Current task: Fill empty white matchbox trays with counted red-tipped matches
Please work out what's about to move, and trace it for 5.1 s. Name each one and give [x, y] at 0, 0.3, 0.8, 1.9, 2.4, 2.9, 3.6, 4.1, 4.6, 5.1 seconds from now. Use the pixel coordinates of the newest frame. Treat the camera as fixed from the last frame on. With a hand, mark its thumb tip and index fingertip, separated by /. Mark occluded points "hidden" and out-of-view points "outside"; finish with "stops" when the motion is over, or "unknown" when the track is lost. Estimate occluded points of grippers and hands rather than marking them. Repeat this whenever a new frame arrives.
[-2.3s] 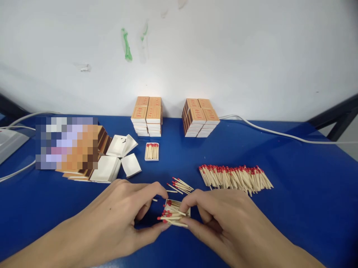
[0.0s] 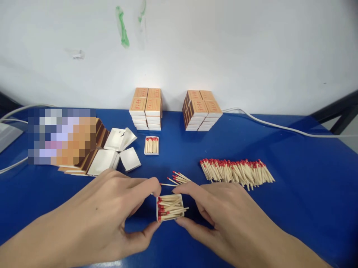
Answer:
white matchbox tray with matches: [170, 207] [169, 208] [172, 207] [176, 206] [176, 206] [176, 206] [176, 207] [179, 206] stops
small bunch of red-tipped matches: [180, 179] [180, 179] [180, 179] [180, 179] [181, 182] [186, 180] [175, 208] hidden hidden hidden
single red-tipped match: [154, 194] [154, 194] [154, 194] [154, 194] [151, 192] [147, 190] hidden hidden hidden hidden
left hand: [149, 211]/[151, 209] [151, 211]/[152, 210] [152, 209]/[154, 206] [150, 206]/[153, 187] unknown
right hand: [182, 217]/[176, 194] [182, 224]/[175, 188] [187, 220]/[183, 189] [191, 198]/[190, 192] [184, 182]/[189, 181] [196, 180]/[196, 181] [185, 204]/[191, 214] [185, 207]/[182, 216] [181, 209]/[185, 213] [183, 205]/[184, 214]

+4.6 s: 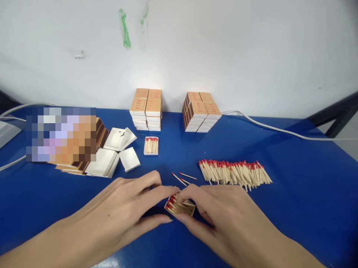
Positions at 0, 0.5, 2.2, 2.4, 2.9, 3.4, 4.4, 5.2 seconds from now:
white matchbox tray with matches: [180, 206] [178, 206] [174, 220] [173, 219] [175, 220] [175, 220] [169, 236] [169, 221]
single red-tipped match: [167, 184] [167, 184] [152, 183] [154, 181] hidden hidden hidden hidden
single red-tipped match: [187, 176] [187, 176] [187, 176] [187, 176] [187, 176] [187, 176] [177, 184] [175, 186]
single red-tipped match: hidden hidden [167, 191] [167, 191] [167, 191] [167, 191] [167, 191] [175, 188]
left hand: [166, 214]/[179, 195] [167, 209]/[171, 200] [144, 176]/[145, 185] [143, 183]/[147, 184] [166, 210]/[169, 215] [165, 236]/[164, 211] [152, 241]/[151, 232] [151, 222]/[150, 219]
right hand: [179, 208]/[183, 213] [181, 204]/[182, 213] [181, 202]/[183, 207] [175, 220]/[176, 225] [190, 194]/[185, 197] [187, 184]/[180, 179] [182, 181]/[184, 184] [187, 184]/[187, 193]

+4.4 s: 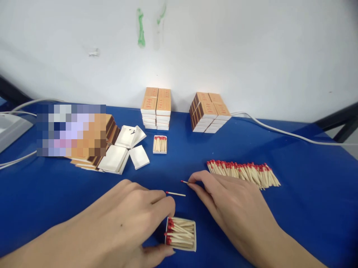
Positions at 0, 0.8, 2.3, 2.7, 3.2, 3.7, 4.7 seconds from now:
white matchbox tray with matches: [181, 234] [180, 219] [187, 206] [189, 203] [189, 205] [187, 202] [186, 196]
single red-tipped match: [176, 194] [185, 186] hidden hidden hidden hidden hidden
left hand: [162, 238]/[162, 229] [161, 219]/[160, 216] [172, 212]/[177, 204] [181, 206]/[178, 200] [175, 197]/[179, 195] [181, 218]/[180, 198] [181, 206]/[183, 175]
right hand: [193, 180]/[193, 184] [198, 183]/[196, 192] [189, 204]/[190, 215] [197, 199]/[193, 205] [196, 202]/[193, 200] [198, 210]/[195, 204] [195, 203]/[195, 195]

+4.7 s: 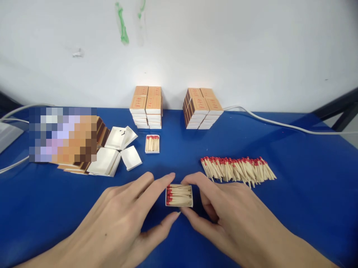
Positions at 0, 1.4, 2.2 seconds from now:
white matchbox tray with matches: [179, 196] [181, 194] [183, 167]
left hand: [172, 207]/[174, 176] [167, 205]/[169, 206] [158, 184]/[160, 176]
right hand: [189, 202]/[188, 194] [185, 201]/[188, 194] [178, 177]/[199, 176]

